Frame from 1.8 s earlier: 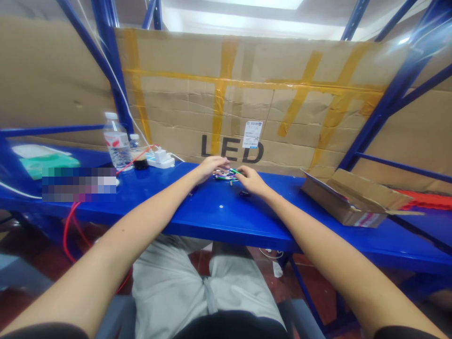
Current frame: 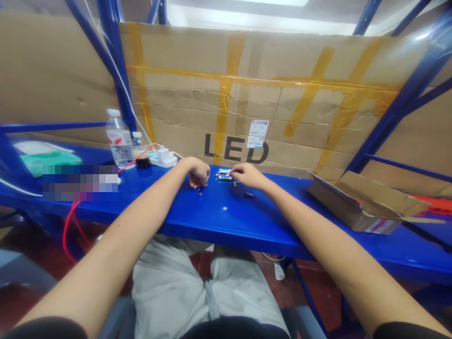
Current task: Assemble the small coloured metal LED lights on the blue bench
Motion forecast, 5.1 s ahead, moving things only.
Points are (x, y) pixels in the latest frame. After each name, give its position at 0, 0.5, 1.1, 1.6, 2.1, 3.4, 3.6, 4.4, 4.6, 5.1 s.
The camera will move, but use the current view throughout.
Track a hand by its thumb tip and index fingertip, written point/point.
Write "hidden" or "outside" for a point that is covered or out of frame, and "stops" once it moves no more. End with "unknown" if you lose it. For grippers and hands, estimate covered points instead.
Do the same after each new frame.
purple metal LED light: (201, 188) (212, 187) (223, 177) (232, 168) (248, 166) (239, 169) (238, 169) (242, 173) (242, 175) (239, 179)
left hand: (205, 190)/(204, 186) (221, 189)/(223, 187) (208, 178)/(213, 177) (217, 170)/(219, 170) (230, 186)/(232, 188) (239, 169)/(241, 170) (238, 170)/(240, 170) (233, 180)/(236, 182) (232, 184)/(232, 189) (226, 187)/(230, 188)
right hand: (235, 174)/(229, 177) (239, 182)/(237, 183) unknown

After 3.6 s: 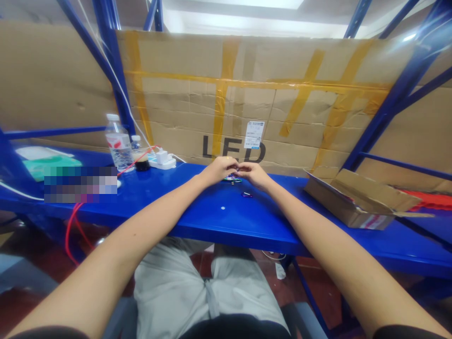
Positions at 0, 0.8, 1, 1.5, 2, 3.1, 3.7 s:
purple metal LED light: (236, 169) (239, 174) (240, 175) (237, 179) stops
left hand: (236, 170)/(238, 170) (231, 181)/(234, 183) (230, 185)/(231, 190) (224, 188)/(228, 188) (225, 192)/(227, 190) (229, 179)/(232, 183) (227, 186)/(231, 186)
right hand: (235, 175)/(234, 169) (239, 178)/(240, 172) (242, 181)/(240, 176) (240, 184)/(239, 179) (239, 186)/(237, 182) (240, 182)/(241, 177) (239, 186)/(239, 181)

